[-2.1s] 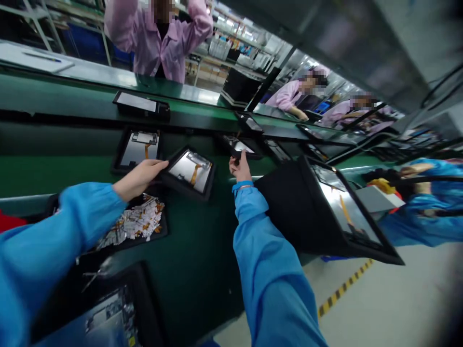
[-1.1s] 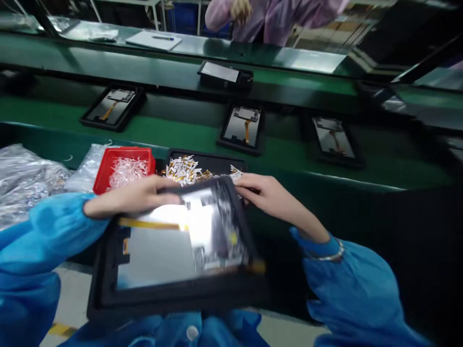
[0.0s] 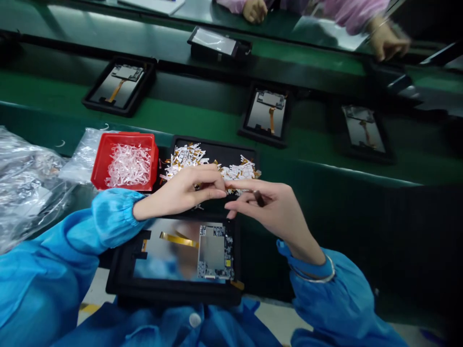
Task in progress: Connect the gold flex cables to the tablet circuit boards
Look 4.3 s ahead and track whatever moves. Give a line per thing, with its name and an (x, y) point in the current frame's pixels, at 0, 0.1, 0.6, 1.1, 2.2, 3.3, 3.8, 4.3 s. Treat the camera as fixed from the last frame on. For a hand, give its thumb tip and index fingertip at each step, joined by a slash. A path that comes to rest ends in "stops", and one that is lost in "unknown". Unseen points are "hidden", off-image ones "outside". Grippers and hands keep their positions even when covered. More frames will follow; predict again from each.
metal tweezers: (258, 198) (261, 200) (241, 232) (237, 224) (254, 206) (253, 205) (256, 204) (288, 258)
small gold and white flex cable: (227, 187) (227, 197) (216, 221) (213, 222) (226, 224) (223, 224) (224, 223) hidden
left hand: (228, 193)/(221, 200) (227, 202)/(222, 208) (169, 187)/(166, 191) (201, 222)/(205, 217) (212, 225)/(224, 220) (208, 242)/(221, 232) (209, 237)/(224, 227) (208, 240)/(226, 231)
right hand: (223, 199)/(221, 187) (225, 202)/(220, 193) (233, 222)/(221, 224) (228, 219)/(222, 221) (235, 212)/(248, 205) (235, 211)/(250, 205) (234, 213)/(251, 207) (294, 241)/(286, 257)

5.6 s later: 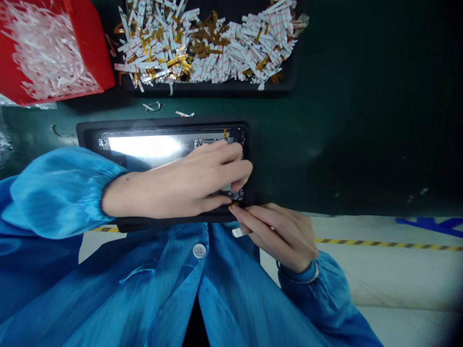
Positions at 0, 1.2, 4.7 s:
metal tweezers: (250, 229) (243, 218) (307, 32)
left hand: (229, 193)/(231, 192) (206, 189)/(217, 193) (179, 105)/(165, 122)
right hand: (242, 216)/(236, 210) (237, 209)/(233, 205) (262, 42)/(258, 65)

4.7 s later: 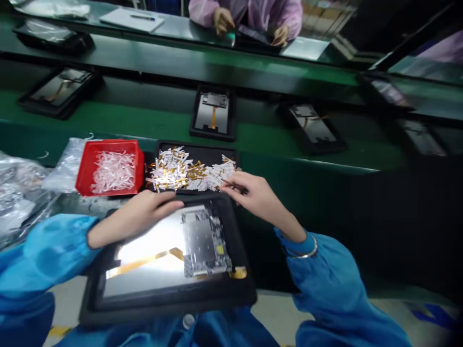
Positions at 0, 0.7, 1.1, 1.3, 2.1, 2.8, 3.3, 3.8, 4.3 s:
metal tweezers: (239, 188) (223, 184) (210, 182) (219, 180) (217, 223) (211, 221) (212, 227) (220, 211) (228, 196)
small gold and white flex cable: hidden hidden (191, 184) (197, 187) (198, 220) (192, 220) (195, 220) (201, 221) (204, 220)
left hand: (184, 209)/(173, 211) (177, 181)/(176, 180) (189, 192)/(187, 196) (192, 192)/(186, 199) (174, 211)/(167, 214) (178, 221)/(186, 220) (182, 223)/(192, 216) (194, 219)/(199, 216) (199, 216)/(192, 218)
right hand: (222, 188)/(223, 193) (185, 173)/(185, 175) (193, 189)/(195, 190) (190, 195)/(196, 187) (212, 222)/(202, 221) (202, 215)/(202, 218) (205, 223)/(201, 218) unknown

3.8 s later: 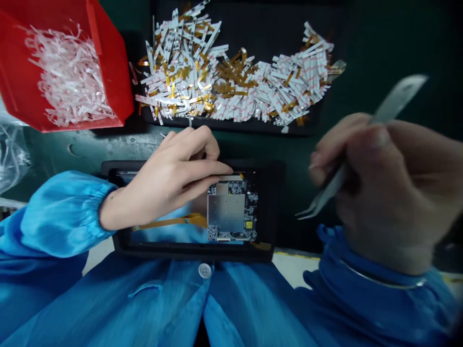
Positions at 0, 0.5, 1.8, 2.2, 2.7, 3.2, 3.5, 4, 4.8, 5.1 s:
metal tweezers: (279, 163) (311, 129) (308, 131) (330, 129) (315, 128) (322, 129) (317, 131) (315, 134) (313, 141) (296, 201)
left hand: (220, 174)/(230, 169) (232, 170)/(215, 170) (222, 185)/(237, 175) (217, 195)/(235, 186) (219, 197)/(235, 187) (219, 197)/(236, 187) (217, 198)/(238, 186) (219, 196)/(237, 187) (217, 193)/(241, 183) (209, 188)/(243, 184)

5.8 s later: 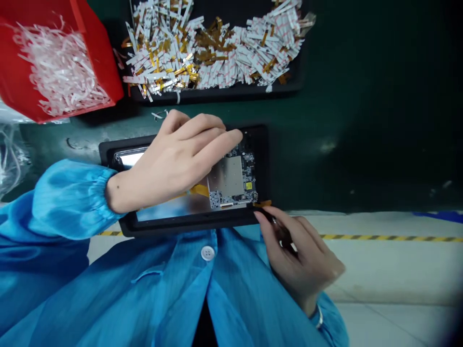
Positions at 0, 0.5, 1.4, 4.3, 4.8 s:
tablet in black tray: (191, 181) (188, 181) (186, 176) outside outside
metal tweezers: (279, 231) (272, 244) (263, 242) hidden hidden
left hand: (219, 150)/(237, 136) (248, 194)/(252, 186) (223, 186)/(226, 189) unknown
right hand: (258, 214)/(260, 208) (257, 214)/(253, 215) (252, 216)/(250, 214) unknown

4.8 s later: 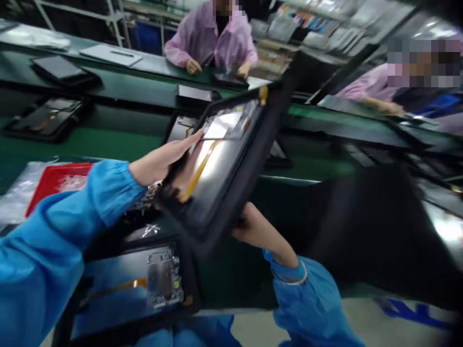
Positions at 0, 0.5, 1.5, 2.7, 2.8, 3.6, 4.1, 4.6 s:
tablet in black tray: (221, 156) (148, 286) stops
metal tweezers: hidden (179, 189) (155, 171) (191, 237) (189, 238) (197, 229) (203, 223) (197, 217)
left hand: (202, 132)/(200, 154) (156, 250)/(159, 237) (135, 208)/(137, 206) (109, 212)/(107, 212) (126, 222)/(128, 221) (159, 245)/(168, 237) (167, 244)/(175, 240) (169, 247)/(176, 240)
right hand: (214, 222)/(219, 222) (171, 193)/(168, 195) (144, 179)/(153, 180) (179, 236)/(176, 238) (178, 237)/(175, 239) (187, 247)/(178, 238) (199, 216)/(199, 227) (182, 229)/(193, 220)

